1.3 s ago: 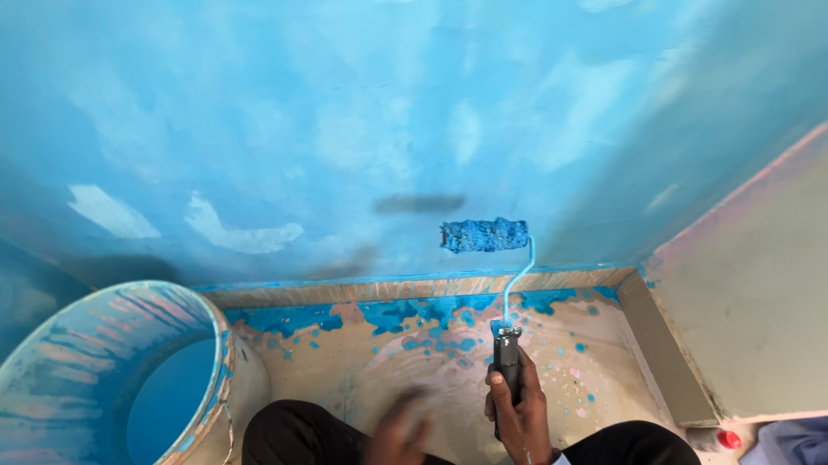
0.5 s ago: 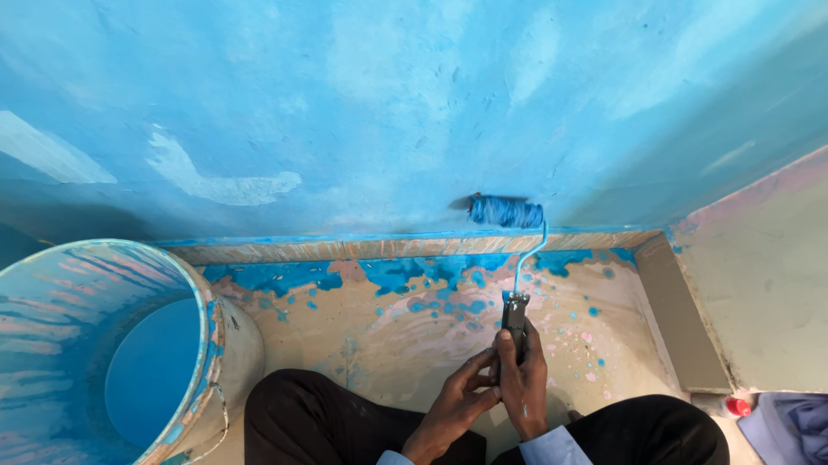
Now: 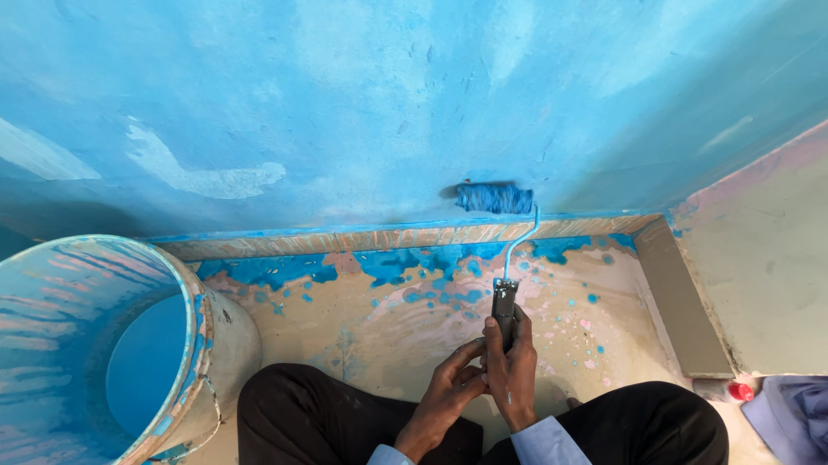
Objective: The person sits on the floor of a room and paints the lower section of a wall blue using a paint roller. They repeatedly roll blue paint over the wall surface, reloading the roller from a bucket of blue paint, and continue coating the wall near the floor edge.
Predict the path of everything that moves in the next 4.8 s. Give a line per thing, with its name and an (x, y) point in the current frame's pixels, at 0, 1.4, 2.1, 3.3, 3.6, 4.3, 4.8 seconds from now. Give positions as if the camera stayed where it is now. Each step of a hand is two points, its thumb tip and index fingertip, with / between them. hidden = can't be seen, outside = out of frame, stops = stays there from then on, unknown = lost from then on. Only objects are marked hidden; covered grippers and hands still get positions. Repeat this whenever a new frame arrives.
small paint roller with black handle: (506, 274) (493, 283) (504, 255) (498, 249) (543, 187) (506, 210) (497, 208)
left hand: (489, 376)/(489, 342) (488, 404)/(489, 348) (494, 400)/(490, 332) (484, 384)/(484, 324) (519, 341)/(515, 278) (492, 344)/(490, 296) (482, 348)/(475, 296)
right hand: (489, 321)/(506, 305) (490, 329)/(489, 316) (501, 307)/(493, 300) (491, 300)/(490, 277) (529, 249)/(527, 217) (495, 267)/(504, 234) (483, 269)/(489, 242)

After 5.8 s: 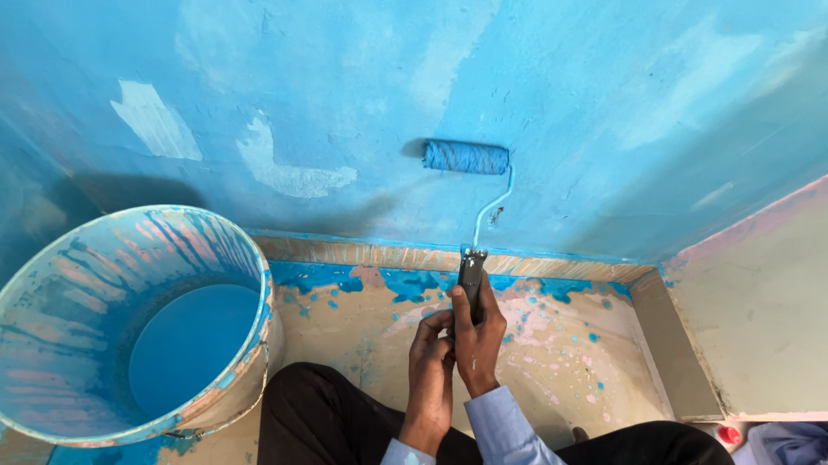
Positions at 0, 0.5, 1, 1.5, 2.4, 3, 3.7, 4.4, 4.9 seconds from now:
small paint roller with black handle: (475, 243) (529, 106) (447, 268) (432, 305) (493, 137) (421, 232) (388, 253) (372, 271) (369, 268)
left hand: (450, 339)/(455, 313) (477, 279)/(471, 228) (422, 354)/(428, 344) (415, 384)/(423, 374) (454, 283)/(451, 244) (390, 336)/(389, 318) (359, 353)/(362, 332) (347, 364)/(353, 340) (351, 364)/(360, 343)
right hand: (457, 288)/(476, 264) (495, 180)/(511, 147) (432, 315)/(443, 295) (422, 345)/(428, 335) (471, 203)/(476, 174) (401, 282)/(412, 264) (367, 301)/(387, 280) (353, 313)/(368, 296) (353, 312)/(374, 292)

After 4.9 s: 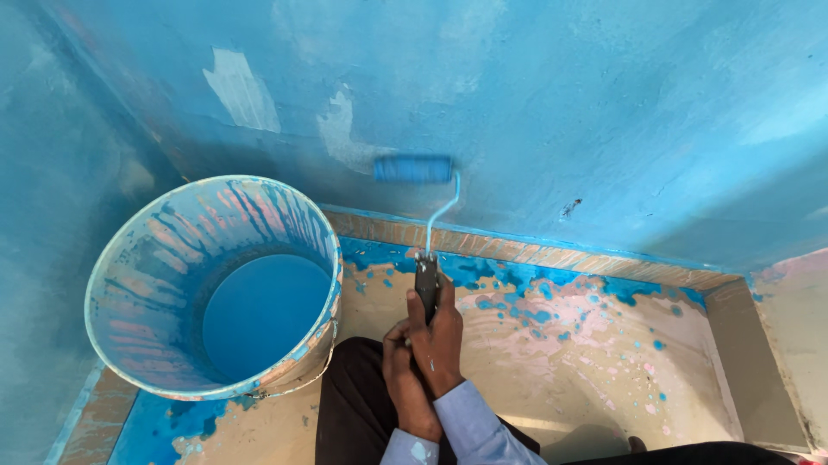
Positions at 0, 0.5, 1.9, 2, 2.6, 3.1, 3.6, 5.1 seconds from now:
small paint roller with black handle: (428, 249) (459, 260) (396, 202) (383, 200) (388, 197) (407, 232) (392, 219) (474, 239)
left hand: (404, 343)/(413, 323) (471, 352)/(473, 323) (453, 341)/(436, 267) (432, 339)/(418, 271) (389, 342)/(376, 285) (386, 316)/(404, 296) (382, 316)/(402, 294) (438, 319)/(452, 312)
right hand: (411, 293)/(432, 274) (456, 306)/(480, 280) (410, 252)/(428, 220) (397, 251)/(418, 223) (379, 249)/(400, 230) (398, 272)/(418, 258) (385, 261)/(408, 243) (457, 282)/(470, 270)

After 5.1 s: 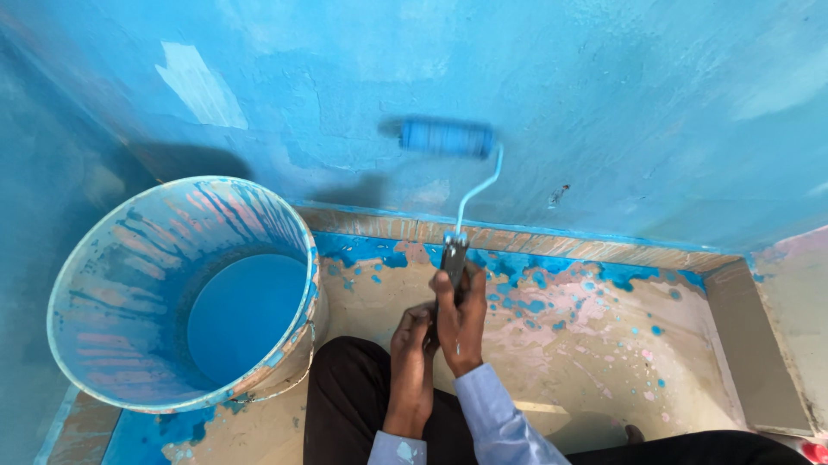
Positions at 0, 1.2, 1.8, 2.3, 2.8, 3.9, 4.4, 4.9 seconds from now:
small paint roller with black handle: (458, 230) (447, 267) (447, 278) (456, 255) (465, 248) (647, 221) (827, 115) (696, 213)
left hand: (423, 313)/(438, 305) (426, 332)/(435, 327) (427, 338)/(434, 339) (433, 326)/(442, 326) (446, 322)/(454, 319) (616, 315)/(619, 291) (756, 252)/(754, 226) (669, 317)/(672, 293)
right hand: (441, 275)/(456, 261) (435, 305)/(445, 298) (439, 317)/(445, 310) (444, 298)/(450, 290) (453, 294)/(460, 282) (640, 285)/(635, 256) (794, 221)/(815, 174) (684, 284)/(696, 257)

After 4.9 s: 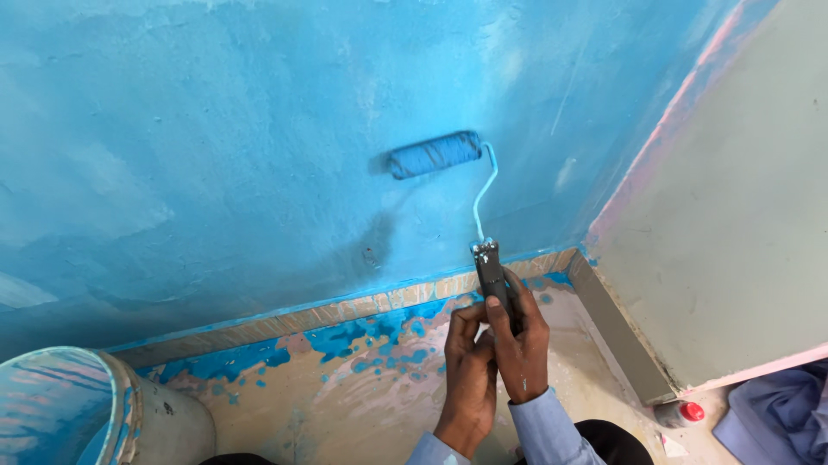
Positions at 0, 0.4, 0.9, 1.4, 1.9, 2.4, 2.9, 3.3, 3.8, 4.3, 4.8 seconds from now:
small paint roller with black handle: (483, 238) (475, 214) (459, 276) (451, 212) (438, 177) (445, 129) (453, 232) (432, 106) (397, 162) (355, 15) (344, 81)
left hand: (493, 336)/(491, 312) (488, 313)/(486, 293) (475, 363)/(475, 350) (460, 309)/(459, 291) (450, 284)/(449, 260) (453, 256)/(455, 232) (460, 323)/(460, 306) (441, 240)/(438, 214) (409, 271)/(411, 246) (377, 186)/(378, 153) (365, 228)/(367, 196)
right hand: (494, 301)/(504, 273) (494, 296)/(498, 268) (474, 334)/(469, 317) (460, 280)/(463, 249) (446, 251)/(449, 216) (452, 218)/(450, 187) (461, 299)/(464, 274) (437, 198)/(438, 168) (399, 240)/(400, 208) (362, 140)/(359, 115) (350, 187)/(355, 156)

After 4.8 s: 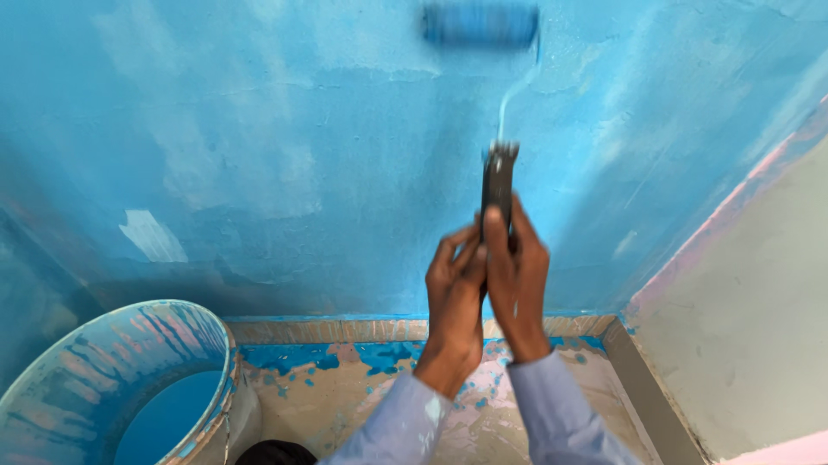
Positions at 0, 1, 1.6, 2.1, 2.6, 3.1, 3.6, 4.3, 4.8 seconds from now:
small paint roller with black handle: (501, 138) (474, 72) (439, 140) (410, 177) (384, 100) (362, 124) (354, 209) (512, 335) (578, 327)
left hand: (486, 249)/(485, 226) (457, 203)/(459, 183) (428, 250)/(429, 229) (406, 279)/(407, 257) (383, 223)/(387, 203) (355, 240)/(361, 220) (351, 308)/(356, 288) (502, 418)/(496, 400) (563, 407)/(560, 394)
right hand: (491, 213)/(489, 193) (461, 162)/(465, 140) (425, 213)/(435, 188) (397, 243)/(413, 217) (375, 183)/(391, 157) (349, 205)/(367, 180) (343, 275)/(365, 246) (509, 391)/(512, 361) (573, 382)/(571, 359)

